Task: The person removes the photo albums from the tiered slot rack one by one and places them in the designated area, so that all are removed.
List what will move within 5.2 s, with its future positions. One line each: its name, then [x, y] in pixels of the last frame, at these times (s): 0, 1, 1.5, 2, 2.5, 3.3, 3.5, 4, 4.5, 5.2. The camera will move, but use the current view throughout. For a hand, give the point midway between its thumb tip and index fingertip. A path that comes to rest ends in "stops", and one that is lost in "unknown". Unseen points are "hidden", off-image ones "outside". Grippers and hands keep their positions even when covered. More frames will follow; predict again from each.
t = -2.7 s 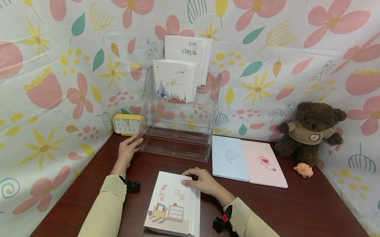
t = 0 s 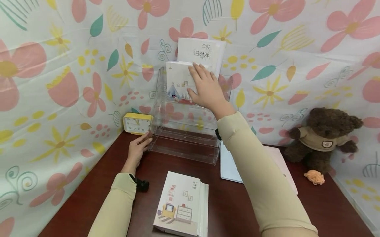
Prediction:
stack of photo albums with blue tent cover: [184, 82] [177, 93] [178, 93] [178, 90] [175, 91] [178, 93] [179, 94] [182, 98] [185, 104] [186, 116]
right hand: [194, 78] [183, 95] [188, 96] [192, 93] [188, 92] [193, 92] [195, 93] [198, 97] [200, 104] [206, 118]

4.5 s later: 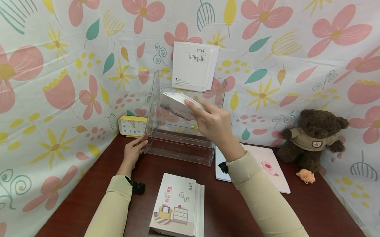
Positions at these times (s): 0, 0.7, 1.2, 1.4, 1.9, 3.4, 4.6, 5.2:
stack of photo albums with blue tent cover: [180, 106] [181, 118] [184, 128] [184, 129] [190, 136] [227, 184] [222, 211] [222, 212]
right hand: [195, 106] [201, 120] [205, 131] [206, 131] [213, 137] [246, 166] [228, 189] [228, 188]

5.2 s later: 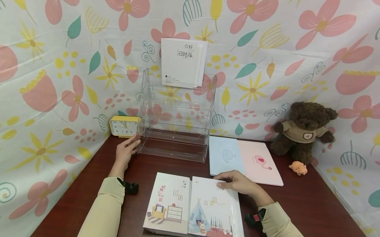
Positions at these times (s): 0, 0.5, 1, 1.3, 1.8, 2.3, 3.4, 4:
right hand: [221, 184] [221, 183] [221, 183] [221, 183] [222, 179] [226, 156] [204, 84] [191, 54]

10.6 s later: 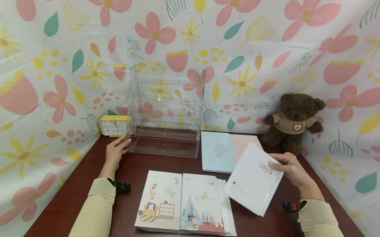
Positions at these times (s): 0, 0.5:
stack of white photo albums with black Chinese lettering: [254, 179] [251, 198]
right hand: [272, 161] [259, 174]

